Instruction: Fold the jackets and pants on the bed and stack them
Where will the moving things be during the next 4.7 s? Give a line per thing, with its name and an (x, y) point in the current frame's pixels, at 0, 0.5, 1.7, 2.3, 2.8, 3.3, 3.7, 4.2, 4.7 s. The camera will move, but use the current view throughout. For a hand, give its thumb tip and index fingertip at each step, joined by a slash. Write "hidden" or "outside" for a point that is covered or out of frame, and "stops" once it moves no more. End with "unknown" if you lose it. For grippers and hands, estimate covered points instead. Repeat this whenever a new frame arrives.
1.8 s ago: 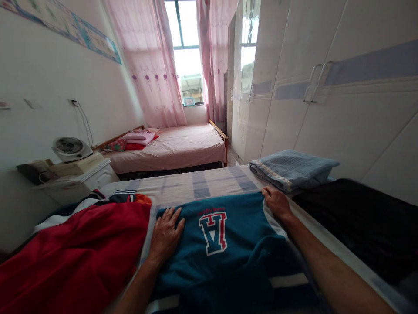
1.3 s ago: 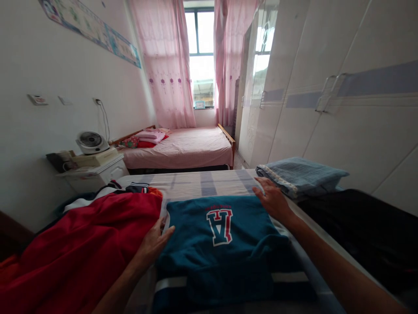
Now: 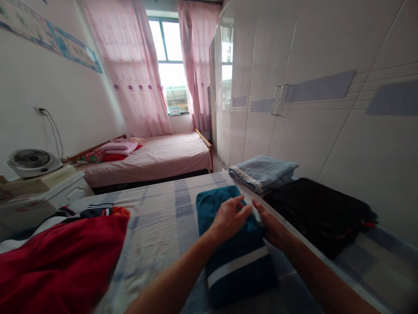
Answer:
teal jacket with LA logo: (232, 244) (234, 242) (232, 242) (222, 242) (239, 236) (306, 197) (318, 196) stops
left hand: (250, 204)/(243, 191) (227, 229)/(228, 217) (206, 212)/(214, 218) unknown
right hand: (250, 198)/(237, 206) (246, 211)/(242, 208) (239, 214)/(236, 213) (236, 220)/(228, 207) (250, 207)/(246, 195) (329, 195)/(332, 197) (338, 203)/(360, 199) (270, 192)/(273, 175) (215, 239)/(211, 224)

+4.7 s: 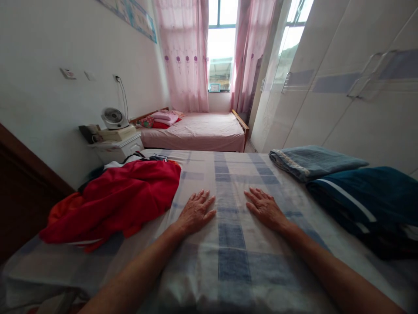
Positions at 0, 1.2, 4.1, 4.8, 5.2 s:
red, white and navy track jacket: (124, 196) (124, 196) (214, 194) (210, 193) (206, 192)
left hand: (215, 212)/(215, 198) (160, 245)/(162, 230) (240, 221)/(245, 214) (166, 184)/(171, 179) (151, 179)/(157, 173)
right hand: (248, 204)/(246, 193) (328, 236)/(321, 223) unknown

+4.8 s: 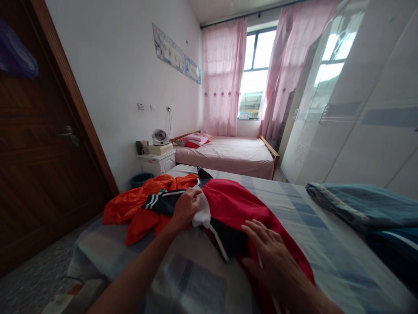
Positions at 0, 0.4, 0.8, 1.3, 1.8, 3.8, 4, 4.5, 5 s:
red, white and navy track jacket: (235, 216) (231, 215) (229, 215) (273, 202) (278, 199) (244, 240) (248, 230) (248, 209) (248, 209)
left hand: (198, 198)/(202, 193) (185, 191)/(190, 186) (200, 185)/(200, 179) (195, 134)/(199, 136) (219, 121)/(219, 120) (217, 191)/(218, 189) (214, 174)/(216, 174) (246, 195)/(245, 186) (241, 207)/(244, 197)
right hand: (249, 254)/(241, 226) (257, 219)/(253, 214) (261, 219)/(253, 212) (353, 174)/(344, 170) (353, 156)/(340, 155) (298, 224)/(296, 219) (305, 200)/(302, 198) (270, 201)/(268, 192) (269, 215)/(265, 206)

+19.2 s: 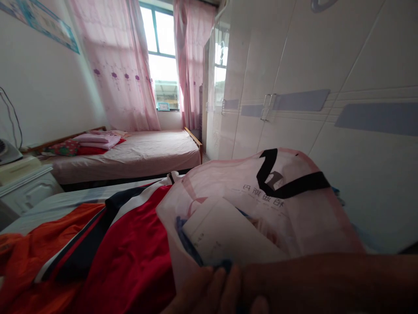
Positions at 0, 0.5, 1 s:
pink tote bag with black handles: hidden (267, 230) (256, 221)

